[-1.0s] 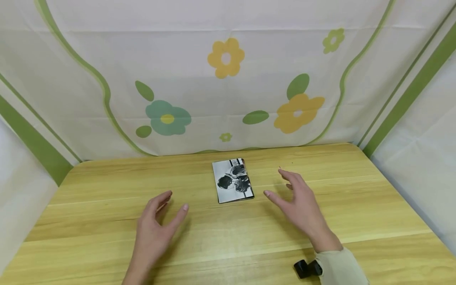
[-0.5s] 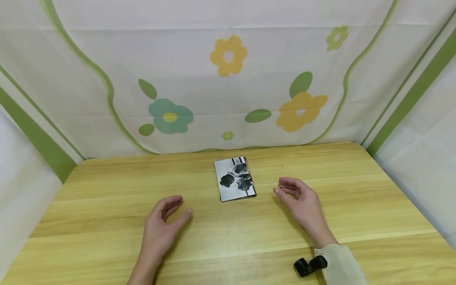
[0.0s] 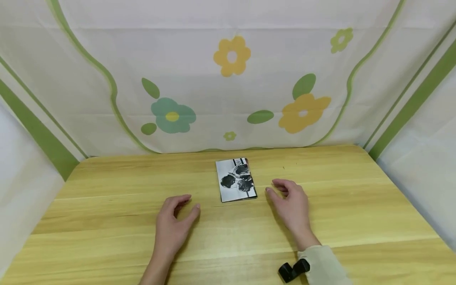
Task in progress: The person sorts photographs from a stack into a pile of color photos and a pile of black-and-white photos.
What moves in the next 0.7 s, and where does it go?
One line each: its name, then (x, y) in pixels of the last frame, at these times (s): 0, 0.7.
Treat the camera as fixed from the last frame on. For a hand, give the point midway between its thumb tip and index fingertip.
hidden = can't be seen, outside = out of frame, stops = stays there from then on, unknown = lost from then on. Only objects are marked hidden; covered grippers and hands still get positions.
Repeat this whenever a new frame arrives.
left hand: (195, 203) (221, 196)
right hand: (271, 186) (251, 190)

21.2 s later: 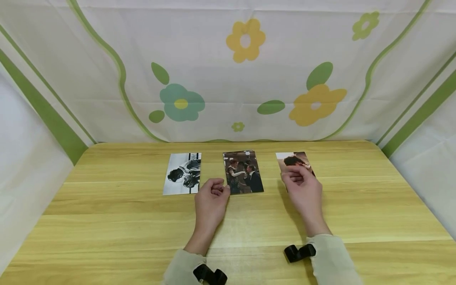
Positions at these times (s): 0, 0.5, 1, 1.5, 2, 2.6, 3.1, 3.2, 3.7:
right hand: (285, 172) (265, 179) (260, 181) (259, 182) (259, 180) (260, 179) stops

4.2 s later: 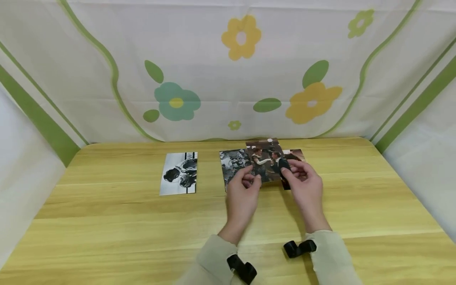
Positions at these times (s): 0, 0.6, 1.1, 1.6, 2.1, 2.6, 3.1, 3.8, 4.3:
dark brown color photo: (267, 160) (301, 164) (295, 167) stops
left hand: (258, 172) (295, 174) (287, 177) (289, 181) (243, 182) (220, 188) (219, 189) (220, 190) (227, 189)
right hand: (286, 166) (323, 168) (314, 171) (314, 172) (290, 168) (262, 176) (261, 177) (260, 180) (258, 179)

